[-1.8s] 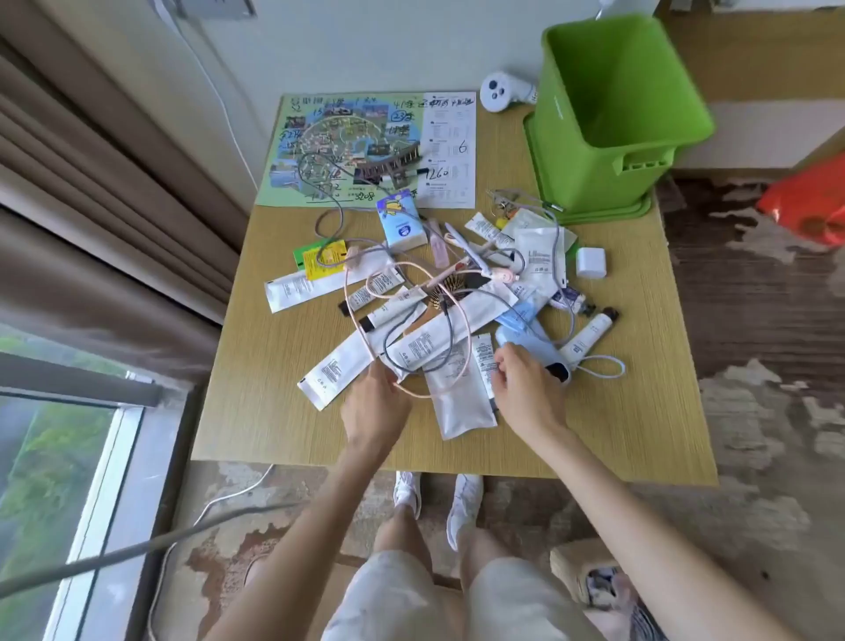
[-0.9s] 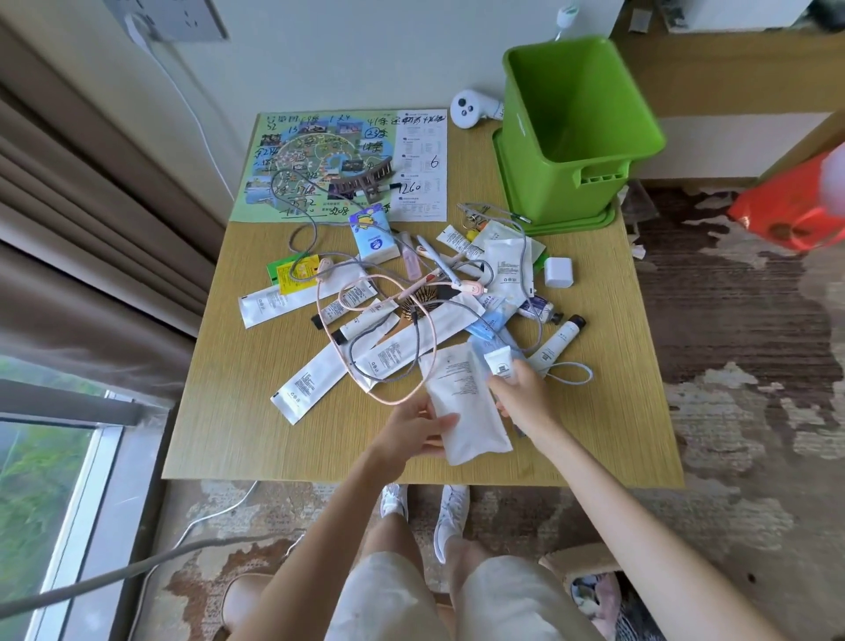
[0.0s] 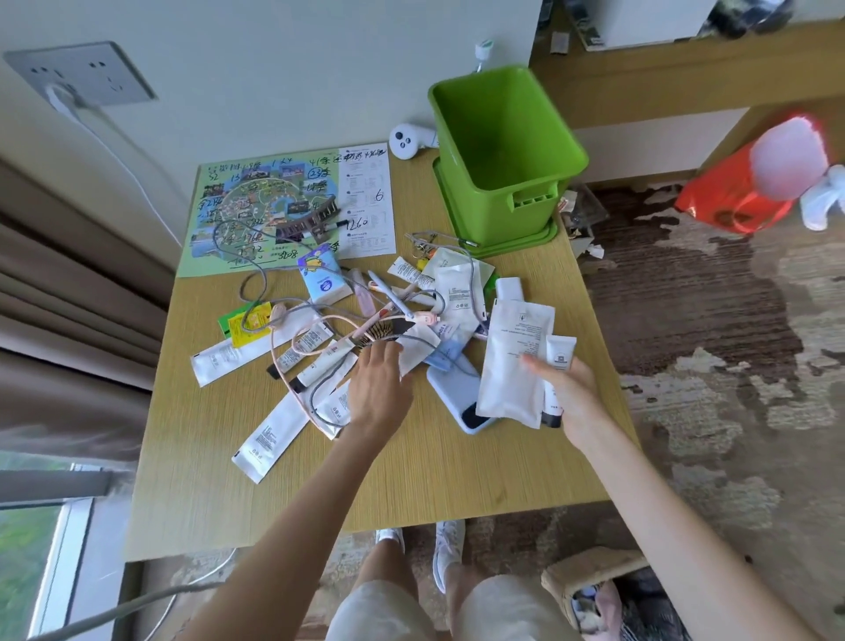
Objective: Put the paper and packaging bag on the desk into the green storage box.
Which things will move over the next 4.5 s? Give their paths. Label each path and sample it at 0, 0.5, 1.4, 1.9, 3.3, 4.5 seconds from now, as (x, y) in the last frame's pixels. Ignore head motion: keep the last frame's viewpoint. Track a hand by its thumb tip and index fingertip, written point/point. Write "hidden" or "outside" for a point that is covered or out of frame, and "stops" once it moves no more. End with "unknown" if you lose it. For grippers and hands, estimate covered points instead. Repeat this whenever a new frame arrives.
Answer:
wide white pouch: (515, 362) (488, 365) (468, 335) (467, 409) (532, 187) (474, 191)
small white tube with black cap: (556, 377) (527, 371) (512, 341) (512, 416) (580, 194) (504, 197)
long white packet: (383, 370) (378, 357) (422, 343) (449, 413) (509, 182) (461, 176)
left hand: (408, 372)/(399, 348) (396, 353)/(392, 348) (413, 306)/(424, 303) (452, 365)/(461, 365) (513, 167)/(507, 203) (436, 120)/(429, 107)
right hand: (521, 358)/(525, 351) (493, 359)/(500, 349) (474, 329)/(476, 317) (471, 393)/(473, 386) (539, 188)/(547, 174) (481, 179)/(493, 179)

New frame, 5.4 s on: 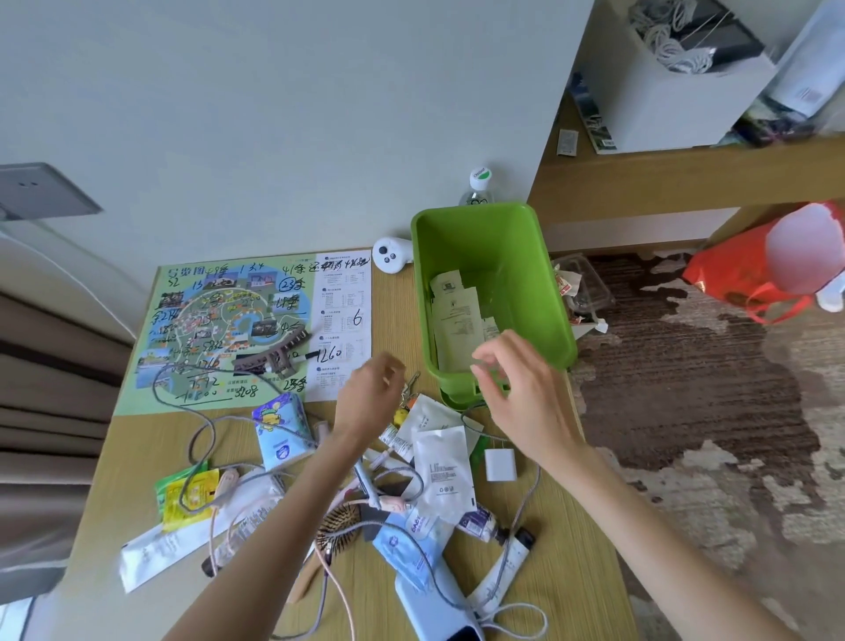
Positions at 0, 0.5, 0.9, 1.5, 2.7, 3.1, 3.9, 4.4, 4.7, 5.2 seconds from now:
white square sachets: (442, 459) (454, 473) (453, 442) (469, 437) (527, 437) (522, 459) (539, 409) (494, 305) hidden hidden
green and yellow tea bags: (478, 453) (478, 453) (478, 453) (478, 453) (463, 452) (458, 458) (454, 427) (429, 286) (450, 350) (450, 350)
left hand: (397, 366)/(401, 366) (426, 431)/(426, 426) (431, 421)/(411, 399) (439, 410)/(419, 394) (442, 461)/(464, 423) (446, 462)/(475, 422) (463, 439)/(447, 438) (427, 279)/(418, 282) (452, 305)/(432, 290) (378, 410)/(395, 399)
right hand: (478, 364)/(481, 361) (452, 460)/(475, 442) (456, 460)/(475, 441) (472, 440)/(493, 436) (528, 444)/(552, 441) (521, 467)/(535, 461) (534, 413)/(534, 386) (494, 298)/(510, 290) (490, 327)/(499, 307) (434, 420)/(433, 410)

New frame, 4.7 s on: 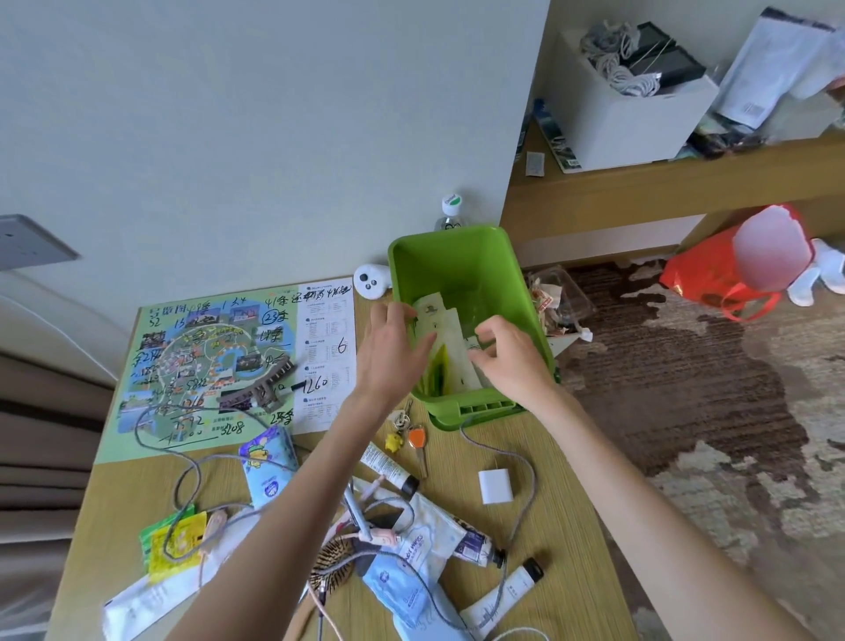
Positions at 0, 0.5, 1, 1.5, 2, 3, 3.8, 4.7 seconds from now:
small white tube with black cap: (388, 468) (388, 468) (392, 475) (369, 423) (384, 460) (69, 595) (119, 547) outside
blue and white wipes packet: (413, 559) (413, 559) (408, 563) (419, 545) (437, 493) (244, 620) outside outside
yellow and green tea bags: (176, 543) (176, 543) (176, 543) (176, 543) (176, 543) (176, 543) (178, 545) (112, 633)
long white packet: (280, 622) (280, 622) (280, 622) (280, 622) (280, 622) (280, 622) (280, 622) outside
left hand: (432, 329)/(412, 315) (366, 438)/(383, 426) (375, 470)/(394, 435) (373, 435)/(366, 430) (417, 458)/(389, 485) (128, 580)/(112, 589) (173, 563)/(156, 517) outside
right hand: (471, 348)/(478, 327) (420, 446)/(419, 436) (426, 532)/(440, 506) (434, 497)/(441, 500) (434, 445)/(442, 441) (209, 571)/(238, 578) (169, 595)/(215, 633) outside

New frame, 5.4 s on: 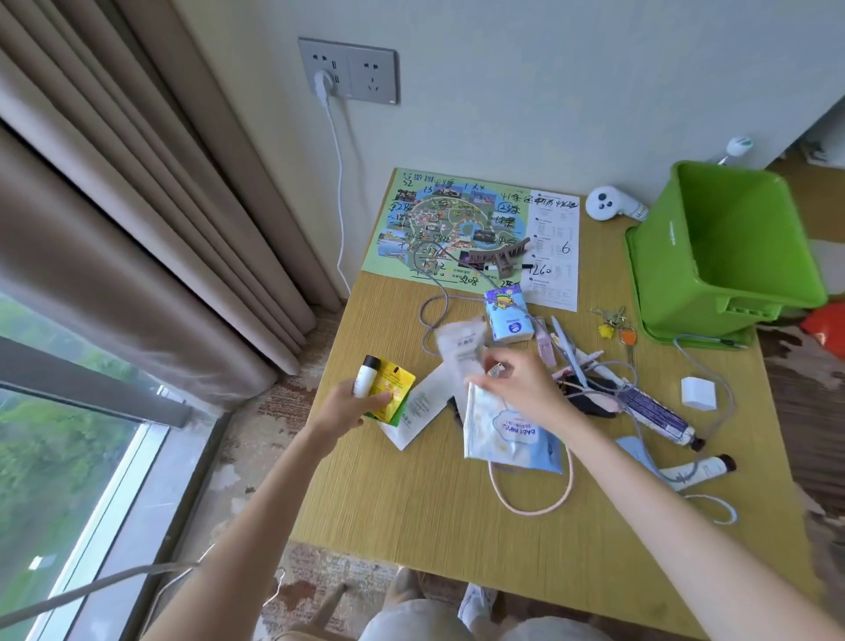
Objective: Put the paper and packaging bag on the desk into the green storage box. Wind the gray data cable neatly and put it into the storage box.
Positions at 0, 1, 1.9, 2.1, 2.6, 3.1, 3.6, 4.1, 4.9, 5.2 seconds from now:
small white tube with black cap: (366, 378) (408, 397) (440, 261) (529, 222) (668, 187) (638, 197) (691, 194) (722, 266) (730, 277) (730, 277)
blue and white wipes packet: (511, 428) (553, 459) (590, 367) (684, 320) (839, 248) (746, 258) (765, 210) hidden hidden hidden
yellow and green tea bags: (389, 393) (421, 416) (463, 279) (557, 241) (696, 199) (667, 201) (722, 202) (746, 282) (757, 284) (757, 284)
long white packet: (465, 370) (528, 413) (575, 300) (668, 257) (841, 200) (748, 209) (783, 217) stops
long white packet: (425, 400) (418, 409) (459, 264) (558, 228) (691, 199) (661, 205) (710, 204) (725, 260) (708, 261) (708, 261)
left hand: (390, 396)/(382, 396) (421, 419)/(396, 414) (455, 274)/(426, 280) (554, 243)/(532, 248) (696, 204)/(681, 214) (671, 205)/(655, 213) (723, 200)/(711, 201) (742, 272)/(720, 278) (699, 204)/(700, 204) (625, 291)/(635, 288)
right hand: (467, 383)/(475, 377) (539, 394)/(537, 401) (585, 275)/(604, 305) (672, 229)/(687, 257) (828, 197)/outside (737, 214)/(748, 224) (797, 227)/(818, 211) (790, 262)/(795, 258) (804, 259)/(818, 246) (784, 301)/(786, 290)

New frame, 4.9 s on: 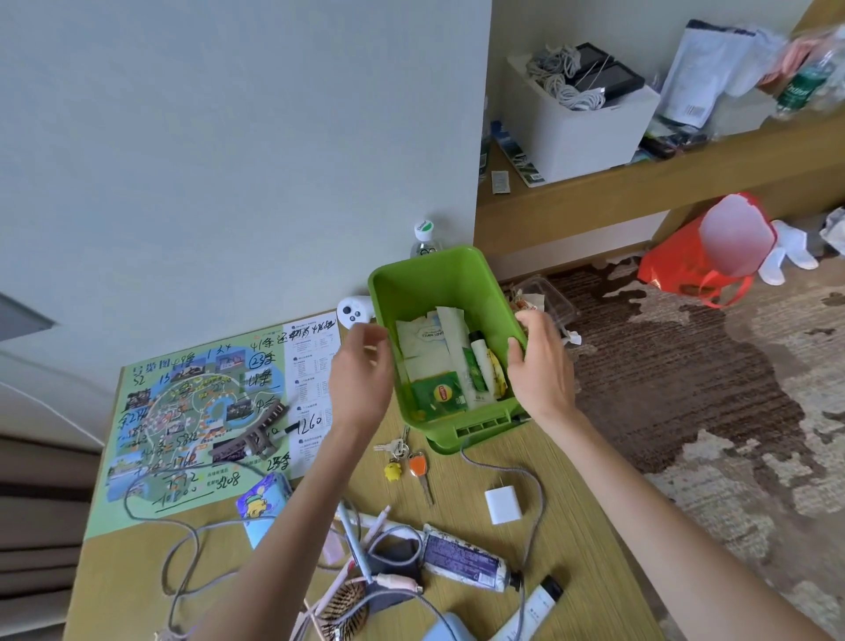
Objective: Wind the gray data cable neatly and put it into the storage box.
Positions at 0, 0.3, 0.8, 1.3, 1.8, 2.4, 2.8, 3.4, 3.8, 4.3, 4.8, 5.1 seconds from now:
gray data cable: (541, 502) (541, 502) (514, 476) (510, 471) (467, 491) (18, 605) outside outside outside outside outside outside
left hand: (378, 339)/(384, 334) (376, 436)/(389, 424) (421, 493)/(424, 489) (434, 475)/(447, 456) (400, 499)/(397, 493) outside outside outside outside outside unknown
right hand: (513, 339)/(519, 321) (498, 414)/(494, 402) (512, 490)/(517, 475) (512, 471)/(511, 472) (478, 489)/(470, 496) (223, 563)/(221, 588) outside outside outside outside outside outside

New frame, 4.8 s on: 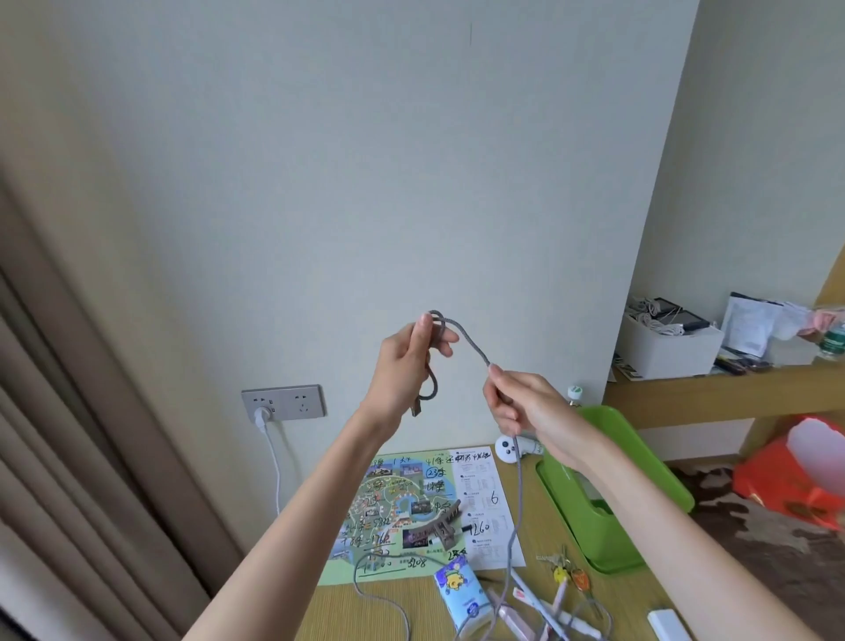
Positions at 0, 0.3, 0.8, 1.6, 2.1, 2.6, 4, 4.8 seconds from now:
gray data cable: (441, 341) (449, 355) (410, 361) (465, 388) (474, 400) (470, 397) (453, 362) (429, 367)
left hand: (424, 315)/(454, 338) (427, 315)/(471, 328) (389, 299)/(425, 321) (477, 395)/(475, 364) (485, 411)/(488, 421) (483, 390)/(475, 420) (463, 350)/(466, 376) (437, 348)/(436, 371)
right hand: (487, 367)/(490, 402) (466, 375)/(472, 417) (498, 381)/(506, 392) (472, 365)/(485, 358) (493, 381)/(490, 387) (493, 381)/(488, 375) (465, 385)/(490, 425) (527, 340)/(519, 359)

